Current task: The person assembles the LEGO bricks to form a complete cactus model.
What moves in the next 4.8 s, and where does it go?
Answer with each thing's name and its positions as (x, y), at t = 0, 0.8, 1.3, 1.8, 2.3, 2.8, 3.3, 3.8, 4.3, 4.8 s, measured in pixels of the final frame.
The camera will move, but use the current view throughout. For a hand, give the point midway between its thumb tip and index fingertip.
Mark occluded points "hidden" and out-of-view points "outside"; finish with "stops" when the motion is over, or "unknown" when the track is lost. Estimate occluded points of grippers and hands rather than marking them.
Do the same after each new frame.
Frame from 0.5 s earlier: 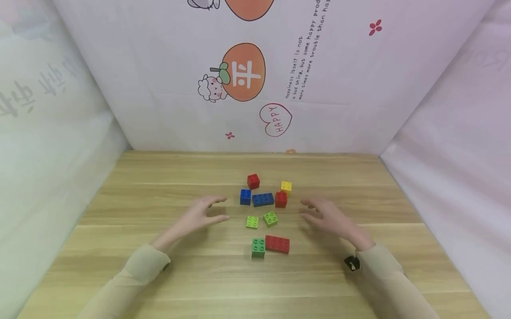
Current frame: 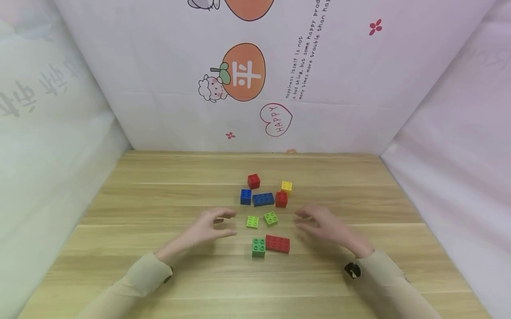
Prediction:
long red brick: (278, 244) (278, 244) (278, 244) (277, 242) (278, 242) (280, 241) (280, 233) (273, 234) (268, 237) (265, 238)
left hand: (242, 223) (256, 241) (261, 245) (263, 246) (261, 243) stops
right hand: (301, 220) (289, 237) (282, 242) (280, 245) (281, 245) (283, 243) (283, 234) (276, 234) (270, 238) (267, 239)

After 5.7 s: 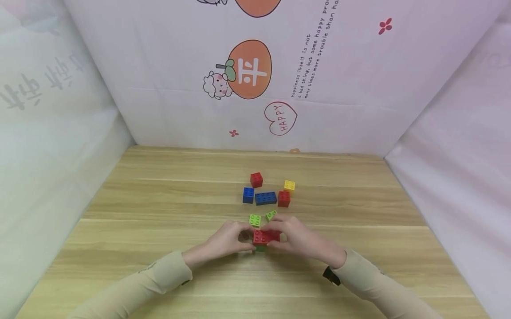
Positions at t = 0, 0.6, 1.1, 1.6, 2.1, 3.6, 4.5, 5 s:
left hand: (262, 242) (262, 242) (262, 242) (263, 243) (263, 243) (262, 243) (260, 241) (264, 219)
right hand: (267, 238) (268, 239) (268, 238) (268, 239) (269, 239) (274, 239) (277, 240) (279, 241)

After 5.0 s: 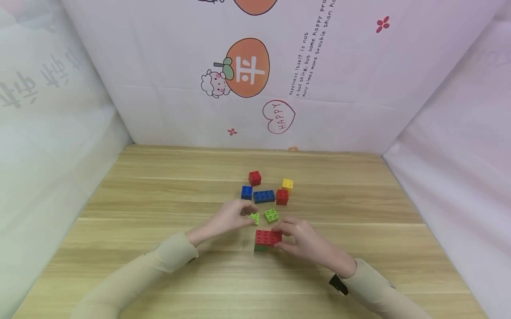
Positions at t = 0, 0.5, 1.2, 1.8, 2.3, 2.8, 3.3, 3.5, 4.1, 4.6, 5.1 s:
lime green square brick: (271, 215) (271, 215) (273, 215) (268, 210) (261, 209) (260, 222) (259, 230) (260, 232) stops
left hand: (262, 217) (275, 210) (280, 217) (276, 211) (268, 210) (267, 222) (266, 230) (267, 232) (269, 235) stops

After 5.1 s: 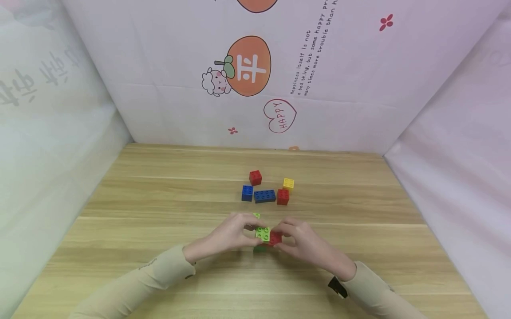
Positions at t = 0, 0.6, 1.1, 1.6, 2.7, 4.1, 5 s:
blue square brick: (248, 193) (248, 193) (248, 193) (248, 193) (248, 193) (245, 181) (247, 183)
left hand: (271, 236) (271, 236) (271, 236) (270, 235) (260, 210) (262, 197) (259, 199)

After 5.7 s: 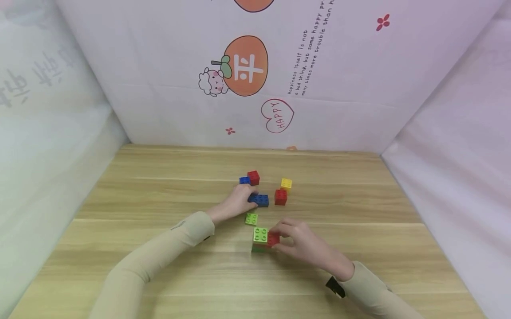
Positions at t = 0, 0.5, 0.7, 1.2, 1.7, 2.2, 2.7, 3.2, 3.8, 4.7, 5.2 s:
long blue brick: (259, 200) (254, 200) (251, 201) (250, 209) (250, 218) (252, 226) (253, 229) stops
left hand: (264, 199) (259, 200) (256, 201) (255, 209) (256, 219) (257, 227) (258, 229) (259, 232) stops

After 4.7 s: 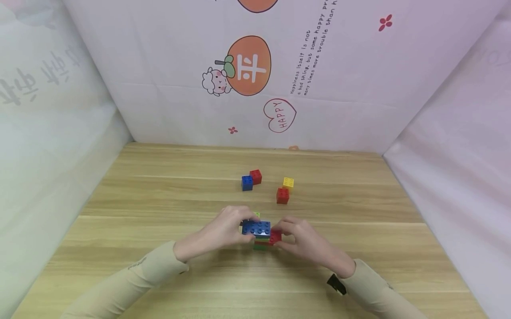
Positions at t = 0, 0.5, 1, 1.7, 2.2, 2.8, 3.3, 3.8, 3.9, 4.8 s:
left hand: (263, 230) (264, 231) (264, 231) (265, 232) (263, 231) (265, 231) (258, 210) (252, 188) (250, 186) (249, 180)

